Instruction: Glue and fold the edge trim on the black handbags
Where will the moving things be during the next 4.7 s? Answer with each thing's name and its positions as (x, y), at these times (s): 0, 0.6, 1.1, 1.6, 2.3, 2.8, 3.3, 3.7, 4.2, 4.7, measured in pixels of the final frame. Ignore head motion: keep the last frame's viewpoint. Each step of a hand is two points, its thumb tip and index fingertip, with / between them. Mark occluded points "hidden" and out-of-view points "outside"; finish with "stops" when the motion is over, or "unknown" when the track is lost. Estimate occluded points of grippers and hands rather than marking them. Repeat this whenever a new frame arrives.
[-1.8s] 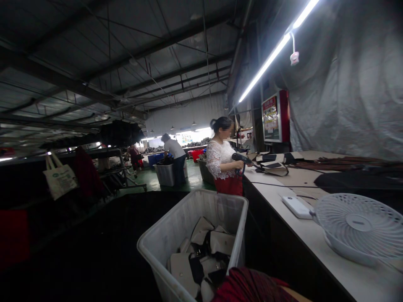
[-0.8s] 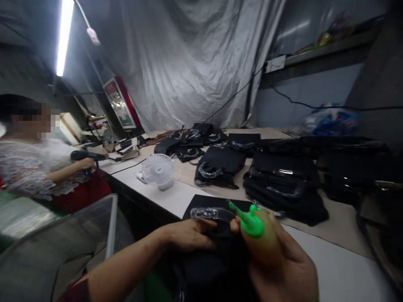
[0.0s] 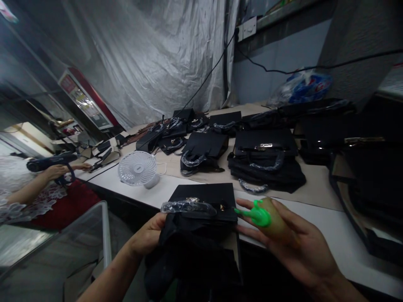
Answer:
black handbag with plastic-wrapped handles: (201, 235) (194, 229) (186, 232) (180, 231) (179, 213) (169, 240) (192, 243) (195, 241) (197, 241) (198, 241)
glue squeeze bottle with green nozzle: (275, 224) (245, 196) (229, 213) (241, 208) (269, 207) (273, 212) (277, 217) (280, 221) (271, 221) (269, 216)
left hand: (180, 237)/(186, 230) (189, 224)/(192, 231) (186, 233)/(188, 225) (183, 207)/(173, 195) (168, 191)/(171, 185) (165, 188)/(177, 186) (205, 199)/(210, 202) stops
right hand: (272, 199)/(255, 199) (242, 178)/(236, 178) (235, 190)/(229, 187) (239, 184)/(228, 182) (270, 188)/(240, 180) unknown

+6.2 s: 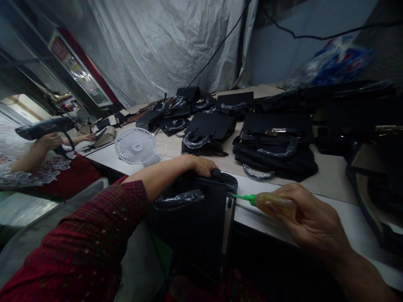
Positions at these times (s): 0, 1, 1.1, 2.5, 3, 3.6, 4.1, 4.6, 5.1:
black handbag with plastic-wrapped handles: (195, 220) (195, 220) (196, 220) (197, 221) (197, 214) (248, 178) stops
glue squeeze bottle with green nozzle: (275, 206) (277, 205) (277, 203) (280, 227) (325, 237) outside (392, 223) (361, 216) (362, 209)
left hand: (209, 183)/(214, 184) (209, 184)/(215, 184) (209, 183)/(215, 184) (208, 183)/(214, 183) (205, 178)/(214, 181) (247, 146)/(266, 145) (252, 143)/(268, 139) stops
right hand: (276, 206)/(276, 202) (275, 204)/(277, 201) (271, 200)/(276, 201) (272, 224)/(273, 223) unknown

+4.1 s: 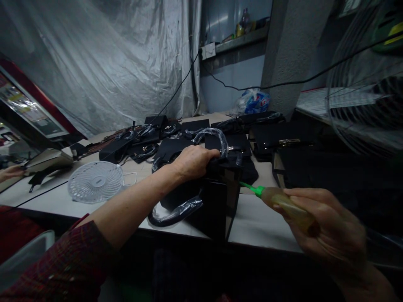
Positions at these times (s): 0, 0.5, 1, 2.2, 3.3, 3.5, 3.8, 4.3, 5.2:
glue squeeze bottle with green nozzle: (285, 208) (272, 208) (272, 202) (272, 206) (263, 214) (264, 213) (263, 213) (261, 216) (267, 208)
right hand: (279, 207)/(283, 203) (275, 208)/(271, 207) (274, 208)/(269, 205) (274, 209)/(269, 208) (265, 213)/(261, 213) (265, 214)/(260, 213) (263, 213)/(260, 214) (259, 216)/(257, 218) (267, 207)/(265, 207)

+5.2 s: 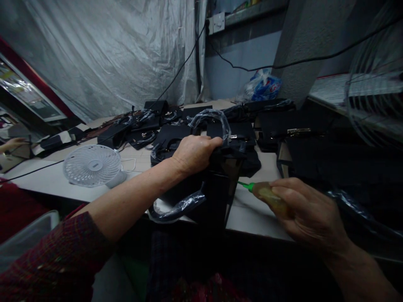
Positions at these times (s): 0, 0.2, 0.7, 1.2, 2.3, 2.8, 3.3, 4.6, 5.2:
black handbag with plastic-wrapped handles: (206, 186) (206, 187) (205, 186) (201, 191) (194, 199) (197, 193) stops
glue squeeze bottle with green nozzle: (269, 198) (262, 204) (260, 205) (260, 201) (265, 200) (260, 202) (263, 201) (261, 209) (262, 220)
left hand: (207, 152)/(216, 147) (206, 153)/(216, 148) (205, 153)/(214, 148) (203, 156)/(210, 152) (197, 169)/(208, 162) (195, 175)/(209, 163) (194, 176)/(207, 164) (194, 178)/(206, 166) (194, 180)/(206, 168)
right hand: (270, 197)/(267, 197) (263, 202)/(259, 202) (259, 205)/(258, 207) (255, 200)/(262, 202) (259, 199)/(268, 203) (256, 201)/(259, 201) (260, 200)/(267, 204) (258, 208)/(258, 209) (257, 216)/(257, 218)

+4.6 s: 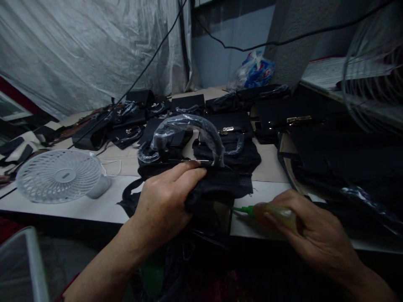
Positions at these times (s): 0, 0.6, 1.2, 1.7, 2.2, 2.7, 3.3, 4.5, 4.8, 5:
black handbag with plastic-wrapped handles: (195, 210) (195, 211) (195, 213) (194, 213) (195, 210) (195, 209) (195, 210) (229, 213) (220, 215) (219, 217)
glue squeeze bottle with green nozzle: (273, 216) (275, 229) (277, 232) (275, 236) (286, 242) (284, 233) (285, 236) (330, 248) (343, 252) (319, 232)
left hand: (192, 188)/(206, 172) (192, 191)/(206, 174) (193, 192)/(204, 175) (194, 191)/(203, 175) (190, 190)/(204, 174) (190, 190)/(204, 174) (190, 190)/(204, 174) (205, 187)/(222, 168) (206, 220)/(227, 199) (209, 230)/(224, 208)
right hand: (270, 215)/(269, 216) (269, 224)/(269, 226) (269, 226)/(267, 227) (273, 233)/(272, 231) (277, 238)/(275, 233) (278, 232)/(277, 229) (275, 233)/(276, 231) unknown

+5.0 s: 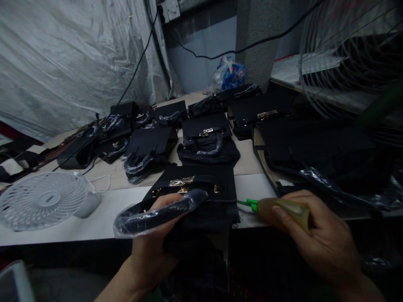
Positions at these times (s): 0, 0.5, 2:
glue squeeze bottle with green nozzle: (282, 213) (278, 213) (280, 241)
left hand: (187, 227)/(196, 204) (181, 220)/(187, 205) (191, 228)/(193, 211)
right hand: (279, 209)/(282, 205) (275, 209)/(279, 208) (270, 233)/(270, 231)

